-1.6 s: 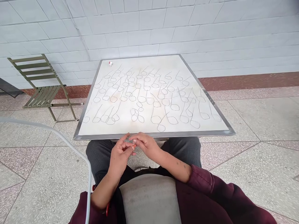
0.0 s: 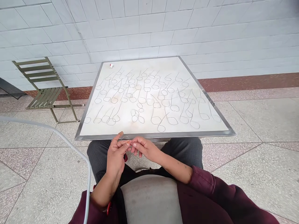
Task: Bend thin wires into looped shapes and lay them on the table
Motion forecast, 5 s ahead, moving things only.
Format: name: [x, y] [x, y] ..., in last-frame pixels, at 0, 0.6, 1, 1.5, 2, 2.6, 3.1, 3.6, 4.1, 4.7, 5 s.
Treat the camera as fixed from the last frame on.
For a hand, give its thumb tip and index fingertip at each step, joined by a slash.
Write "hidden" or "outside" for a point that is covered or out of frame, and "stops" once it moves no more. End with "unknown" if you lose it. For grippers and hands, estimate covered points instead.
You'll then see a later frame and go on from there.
right hand: [132, 144]/[132, 147] [133, 143]/[132, 145] [133, 143]/[133, 145] [134, 143]/[132, 145] [134, 143]/[130, 143] [134, 142]/[130, 144] [133, 148]/[132, 140] [134, 141]/[133, 140] [136, 139]/[134, 138] [135, 141]/[133, 139] [135, 142]/[133, 140]

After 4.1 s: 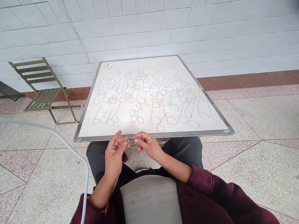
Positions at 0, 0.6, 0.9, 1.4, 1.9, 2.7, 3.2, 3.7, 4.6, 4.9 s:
thin wire bent into loops: [129, 139] [130, 140] [130, 140] [132, 142] [132, 140] [133, 140] [136, 142] [136, 145] [134, 145] [133, 144]
left hand: [126, 142]/[121, 132] [127, 142]/[121, 134] [127, 142]/[122, 134] [129, 143]/[125, 135] [131, 140]/[126, 133] [133, 141]/[128, 133] [136, 144]/[132, 135] [138, 149]/[132, 135] stops

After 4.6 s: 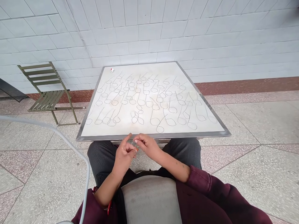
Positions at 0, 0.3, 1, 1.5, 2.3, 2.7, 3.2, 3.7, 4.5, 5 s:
thin wire bent into loops: [134, 144] [134, 143] [124, 140] [125, 140] [131, 140] [135, 128] [123, 113] [123, 111] hidden hidden
left hand: [138, 149]/[132, 134] [137, 148]/[131, 134] [127, 142]/[120, 132] [127, 141]/[120, 133] [129, 139]/[122, 131] [127, 141]/[123, 134] [126, 144]/[124, 139] [124, 142]/[123, 139] [122, 144]/[123, 141] [114, 139]/[115, 136]
right hand: [136, 141]/[134, 142] [135, 140]/[134, 141] [131, 150]/[130, 145] [132, 148]/[129, 146] [134, 141]/[132, 139] [138, 131]/[135, 130] [126, 112]/[125, 116] [124, 108]/[121, 112] [118, 124]/[117, 124] [121, 123]/[119, 125]

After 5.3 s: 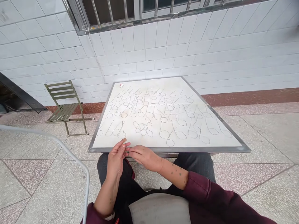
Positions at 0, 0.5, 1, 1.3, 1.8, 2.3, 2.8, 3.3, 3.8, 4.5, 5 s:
thin wire with loop and tail: [125, 137] [134, 142] [141, 144] [140, 144] [140, 145] [145, 149] [143, 153] [139, 154] [140, 156] stops
left hand: [125, 144]/[125, 140] [135, 151]/[135, 146] [140, 155]/[136, 144] [140, 152]/[134, 142] [140, 153]/[133, 142] [144, 158]/[136, 144] [146, 161]/[136, 144] [141, 161]/[133, 146] [140, 162]/[134, 148] [142, 166]/[141, 151] [146, 164]/[137, 147]
right hand: [133, 157]/[127, 157] [141, 154]/[140, 152] [142, 154]/[143, 152] [142, 153]/[144, 152] [141, 155]/[143, 155] [149, 146]/[145, 143] [150, 153]/[139, 149] [151, 158]/[142, 156] [149, 162]/[145, 161] [151, 163]/[148, 165] [144, 156]/[142, 155]

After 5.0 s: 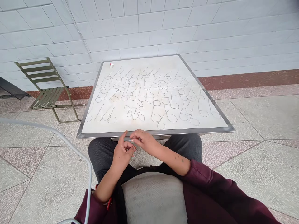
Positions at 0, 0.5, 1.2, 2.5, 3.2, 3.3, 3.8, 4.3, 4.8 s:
left hand: [135, 147]/[127, 132] [138, 148]/[130, 133] [134, 145]/[130, 132] [127, 141]/[123, 132] [125, 140]/[122, 134] [125, 141]/[122, 134] [126, 141]/[124, 135] stops
right hand: [133, 139]/[131, 139] [131, 144]/[132, 144] [130, 142]/[133, 140] [131, 144]/[130, 143] stops

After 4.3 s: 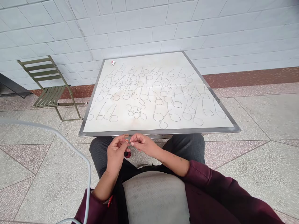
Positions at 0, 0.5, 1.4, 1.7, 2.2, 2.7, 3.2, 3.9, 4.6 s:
left hand: [128, 141]/[127, 136] [126, 140]/[126, 136] [129, 142]/[130, 137] [129, 142]/[130, 137] [132, 142]/[132, 136] [131, 142]/[128, 134] [133, 143]/[130, 135] [133, 145]/[130, 135] [133, 146]/[128, 133]

